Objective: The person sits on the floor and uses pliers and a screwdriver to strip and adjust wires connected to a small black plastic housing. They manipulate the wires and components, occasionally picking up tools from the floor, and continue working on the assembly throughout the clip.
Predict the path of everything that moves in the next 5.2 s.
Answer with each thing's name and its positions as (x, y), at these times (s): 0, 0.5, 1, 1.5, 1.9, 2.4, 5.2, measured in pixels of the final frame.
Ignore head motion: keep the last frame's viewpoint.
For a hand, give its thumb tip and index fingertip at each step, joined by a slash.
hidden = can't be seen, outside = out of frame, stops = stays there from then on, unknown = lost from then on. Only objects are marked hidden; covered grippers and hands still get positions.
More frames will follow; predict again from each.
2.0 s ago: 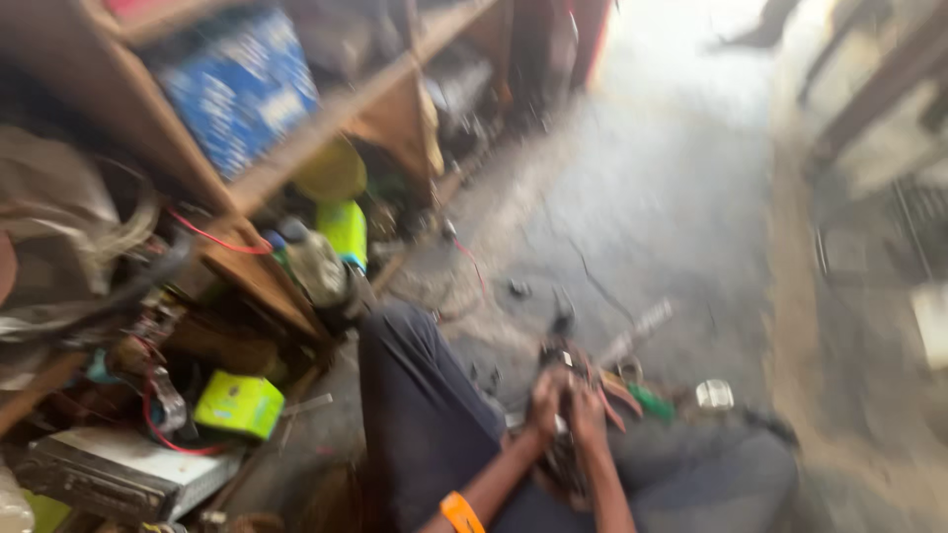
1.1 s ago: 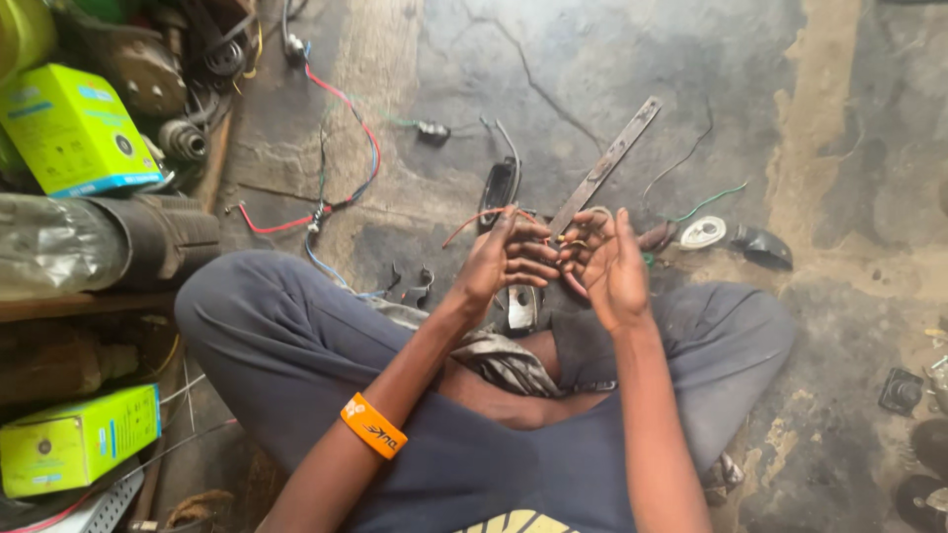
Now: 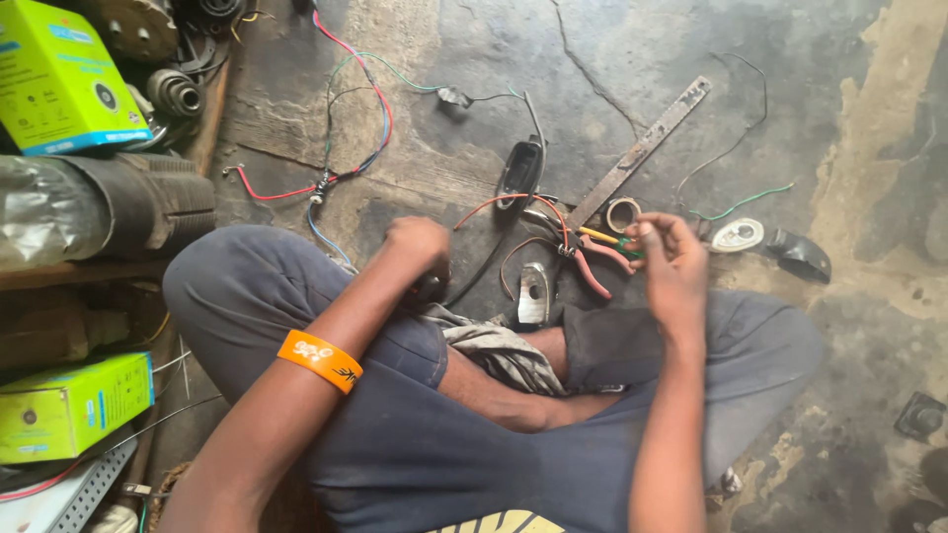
black switch with red button and black cable: (430, 284) (401, 270) (447, 237) (432, 213) (418, 188) stops
left hand: (433, 279)/(424, 255) (421, 271)/(415, 239) (454, 220)/(441, 215) (413, 168)/(392, 136) (542, 247)/(535, 228) (547, 257)/(557, 241) (505, 193)/(534, 164)
right hand: (643, 224)/(635, 217) (568, 256)/(575, 238) (594, 252)/(603, 239) (589, 276)/(604, 244) (572, 271)/(573, 242) (573, 270)/(573, 251) (521, 131)/(523, 102)

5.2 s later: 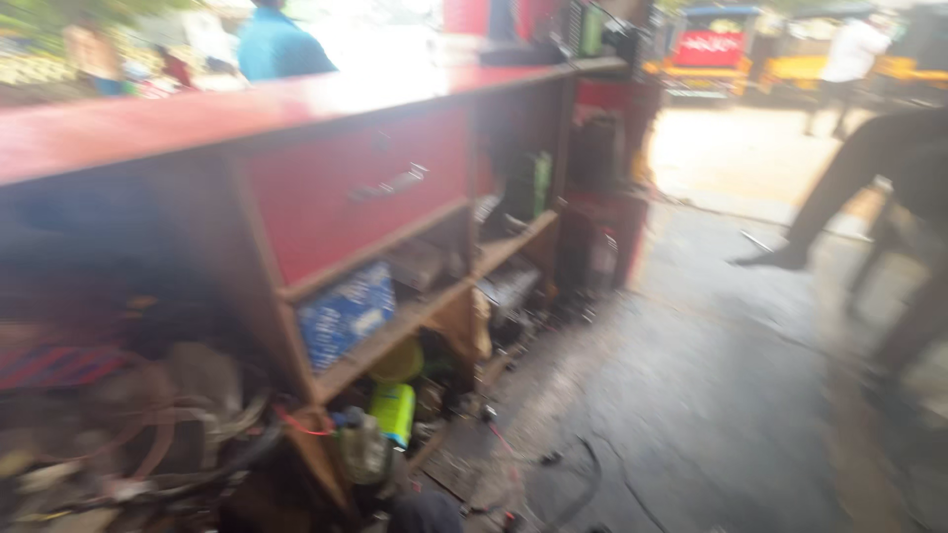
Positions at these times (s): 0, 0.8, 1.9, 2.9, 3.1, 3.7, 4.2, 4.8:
right hand: (586, 518)/(589, 504) outside outside outside outside outside outside outside

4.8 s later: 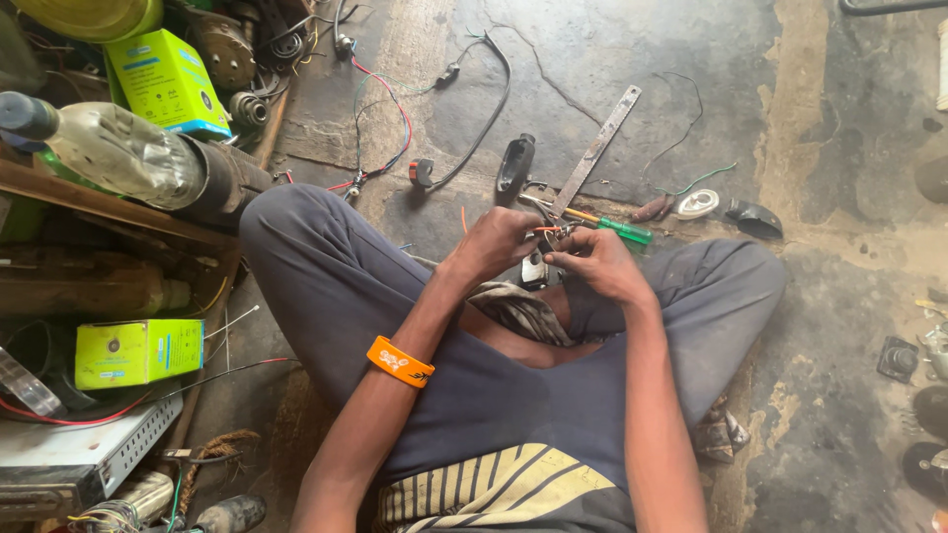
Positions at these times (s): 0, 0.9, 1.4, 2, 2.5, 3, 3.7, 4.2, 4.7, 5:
metal bulb holder with orange wires: (554, 231) (549, 218) (560, 234) (556, 229) (541, 204) (553, 235) (540, 198) (537, 204) (534, 204) (536, 213)
roll of black electrical tape: (548, 244) (554, 242) (552, 243) (554, 239) (545, 235) (550, 238) (546, 228) stops
left hand: (540, 243)/(548, 227) (546, 236)/(552, 220) (541, 243)/(542, 231) (540, 242)/(539, 227) (536, 225)/(529, 215) (535, 242)/(535, 231) (534, 214)/(526, 214) (528, 210)/(526, 200) (531, 217)/(528, 211) (534, 226)/(534, 212)

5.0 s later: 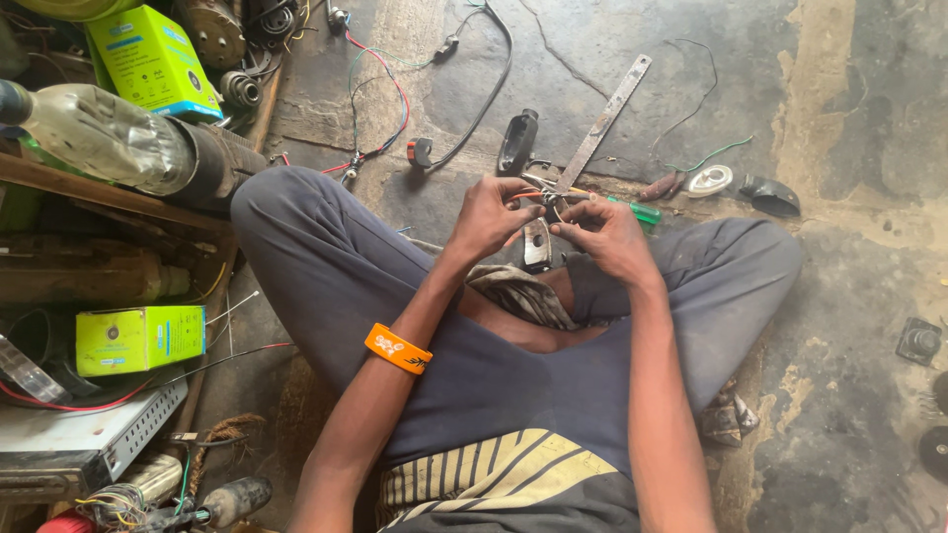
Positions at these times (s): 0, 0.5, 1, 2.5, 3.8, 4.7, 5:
metal bulb holder with orange wires: (542, 195) (537, 181) (561, 193) (567, 193) (557, 213) (548, 189) (533, 181)
roll of black electrical tape: (555, 210) (549, 213) (556, 206) (559, 199) (558, 190) (532, 203) (547, 195)
left hand: (540, 209)/(540, 194) (537, 192)/(541, 195) (541, 190)/(546, 194) (543, 189)/(550, 176) (537, 202)/(537, 197) (520, 175)/(520, 176) (524, 189)/(529, 183)
right hand: (555, 231)/(562, 224) (558, 236)/(557, 232) (553, 227)/(558, 226) (557, 216)/(555, 208) (578, 233)/(555, 207) (552, 249)/(529, 209) (558, 240)/(540, 186)

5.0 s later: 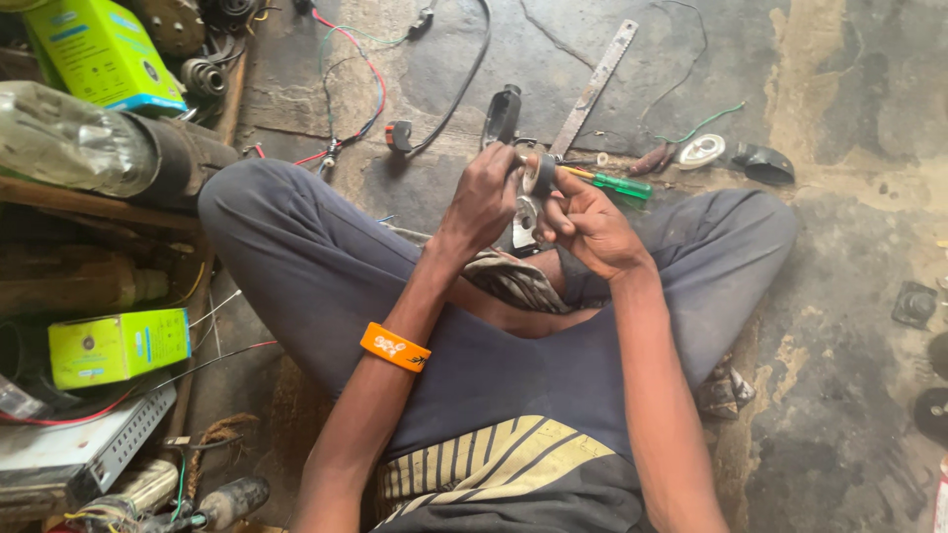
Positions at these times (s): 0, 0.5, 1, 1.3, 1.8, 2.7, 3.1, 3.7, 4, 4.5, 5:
metal bulb holder with orange wires: (523, 161) (531, 163) (543, 182) (539, 185) (550, 178) (536, 182) (543, 178) (523, 215) (515, 209) (507, 175) (507, 166)
roll of black electrical tape: (539, 176) (507, 152) (531, 199) (537, 196) (535, 158) (529, 199) (540, 208) hidden hidden hidden (562, 196)
left hand: (514, 171)/(519, 164) (526, 160)/(525, 191) (530, 177)/(528, 183) (530, 174)/(524, 179) (537, 181)/(531, 185) (521, 166)/(522, 192) (541, 190)/(530, 170) (534, 204)/(525, 205) (524, 181)/(519, 186) (514, 155)/(511, 170) (509, 144)/(537, 135)
right hand: (553, 223)/(531, 166) (561, 199)/(552, 175) (544, 199)/(537, 203) (551, 196)/(542, 204) (591, 170)/(561, 164) (538, 198)/(524, 190) (547, 195)/(535, 197) (523, 236)/(519, 226) (513, 228)/(521, 231) (493, 404)/(468, 374) (561, 211)/(571, 168)

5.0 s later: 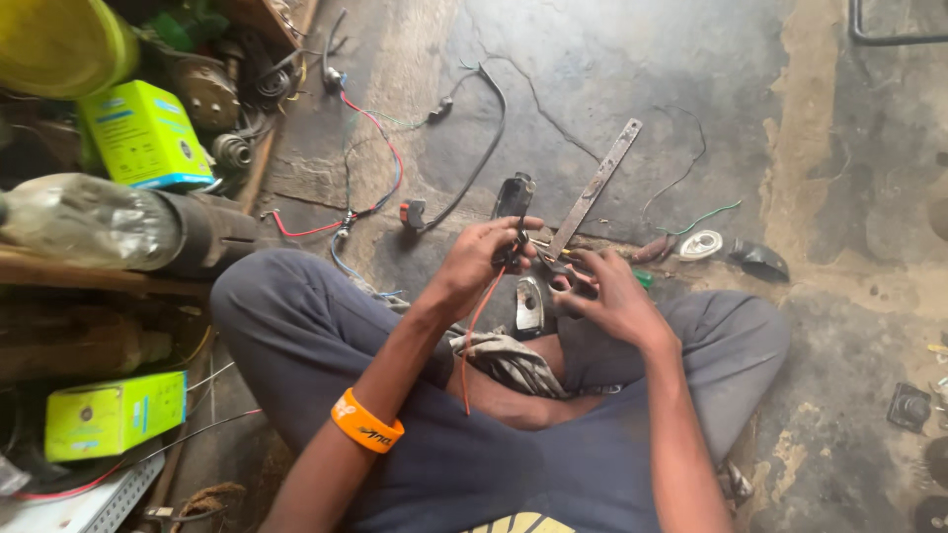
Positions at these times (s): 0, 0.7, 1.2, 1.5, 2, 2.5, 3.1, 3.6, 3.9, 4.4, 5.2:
metal bulb holder with orange wires: (510, 255) (524, 264) (532, 262) (537, 261) (539, 268) (550, 261) (421, 184) (267, 104) (342, 93) (346, 136) (397, 145)
roll of black electrical tape: (561, 281) hidden hidden hidden (526, 286) stops
red, blue and green wiring harness: (369, 209) (369, 209) (369, 209) (369, 209) (369, 209) (369, 209) (369, 209) (369, 209) (369, 209) (369, 209) (367, 147)
left hand: (513, 235)/(540, 227) (529, 259)/(537, 241) (530, 250)/(546, 239) (537, 252)/(549, 239) (539, 258)/(541, 248) (545, 264)/(545, 244) (431, 176)/(421, 155) (326, 69)/(310, 66) (350, 84)/(332, 83) (341, 151)/(338, 144) (385, 160)/(380, 155)
right hand: (560, 297)/(572, 254) (530, 287)/(523, 273) (547, 273)/(527, 274) (550, 273)/(531, 275) (547, 279)/(533, 285) (536, 283)/(533, 277) (527, 292)/(524, 294) (542, 278)/(535, 280) (549, 277)/(541, 279) stops

